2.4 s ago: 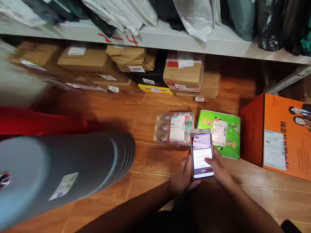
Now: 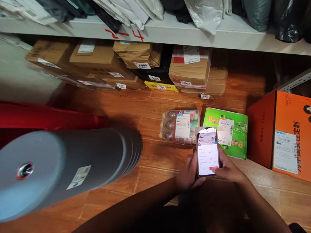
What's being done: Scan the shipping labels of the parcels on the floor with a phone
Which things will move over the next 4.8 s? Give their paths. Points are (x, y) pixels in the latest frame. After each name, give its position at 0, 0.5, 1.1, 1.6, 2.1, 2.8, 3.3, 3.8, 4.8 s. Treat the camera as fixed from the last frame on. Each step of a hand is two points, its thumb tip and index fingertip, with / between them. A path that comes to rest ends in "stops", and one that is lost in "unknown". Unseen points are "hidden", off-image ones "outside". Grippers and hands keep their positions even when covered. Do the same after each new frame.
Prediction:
smartphone: (208, 152) (208, 152) (208, 152) (207, 152) (207, 152) (205, 152) (182, 152) (183, 151) (197, 152)
left hand: (204, 181)/(195, 152) (203, 181)/(195, 152) (203, 181)/(195, 151) (202, 181)/(195, 151) (203, 180)/(194, 151) (201, 182)/(196, 152) (183, 182)/(176, 155) (181, 182)/(185, 159) (196, 184)/(193, 155)
right hand: (211, 170)/(209, 140) (210, 170)/(208, 140) (211, 169)/(207, 141) (211, 169)/(209, 140) (210, 165)/(208, 140) (200, 170)/(207, 140) (178, 171)/(182, 140) (178, 171)/(182, 140) (196, 165)/(197, 138)

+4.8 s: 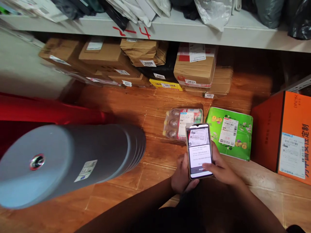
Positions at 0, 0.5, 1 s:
smartphone: (200, 151) (207, 152) (207, 153)
left hand: (198, 183)/(196, 154) (204, 184)/(199, 153) (205, 183)/(205, 155)
right hand: (200, 164)/(201, 137) (208, 160)/(207, 139) (211, 172)/(207, 140)

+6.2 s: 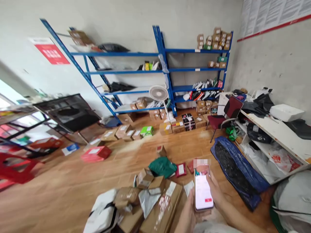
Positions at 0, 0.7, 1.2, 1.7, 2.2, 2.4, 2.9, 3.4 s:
smartphone: (203, 187) (189, 171) (186, 169) (185, 168) (185, 168) (185, 169) stops
left hand: (193, 187)/(202, 185) (178, 172)/(183, 165) (175, 170)/(180, 164) (175, 169)/(180, 164) (179, 174)/(178, 164) (179, 175)/(178, 165) (180, 173)/(178, 164) (178, 187)/(178, 166)
right hand: (206, 177)/(203, 176) (188, 169)/(189, 162) (187, 169)/(185, 163) (188, 170)/(184, 164) (186, 172)/(184, 164) (185, 170)/(184, 164) (187, 180)/(184, 165) (185, 174)/(183, 164)

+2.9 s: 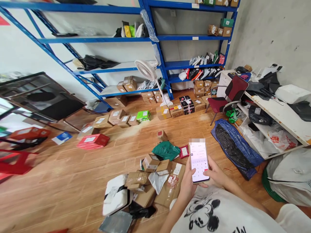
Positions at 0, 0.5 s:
left hand: (196, 168)/(188, 155) (196, 182)/(189, 157)

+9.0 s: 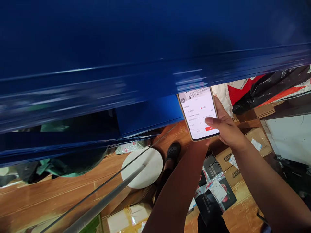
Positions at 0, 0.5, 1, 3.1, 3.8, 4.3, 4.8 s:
smartphone: (198, 112) (203, 120) (232, 147) outside hidden hidden hidden
right hand: (199, 118)/(197, 97) (207, 138)/(201, 109) (240, 171)/(228, 135) outside unknown

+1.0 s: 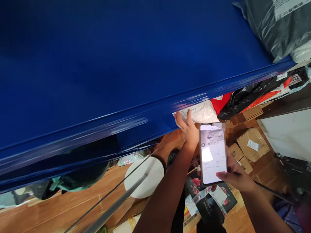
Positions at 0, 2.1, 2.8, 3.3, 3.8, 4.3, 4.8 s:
smartphone: (213, 154) outside hidden hidden hidden hidden hidden
left hand: (202, 120)/(188, 111) outside unknown
right hand: (216, 175)/(212, 142) outside unknown

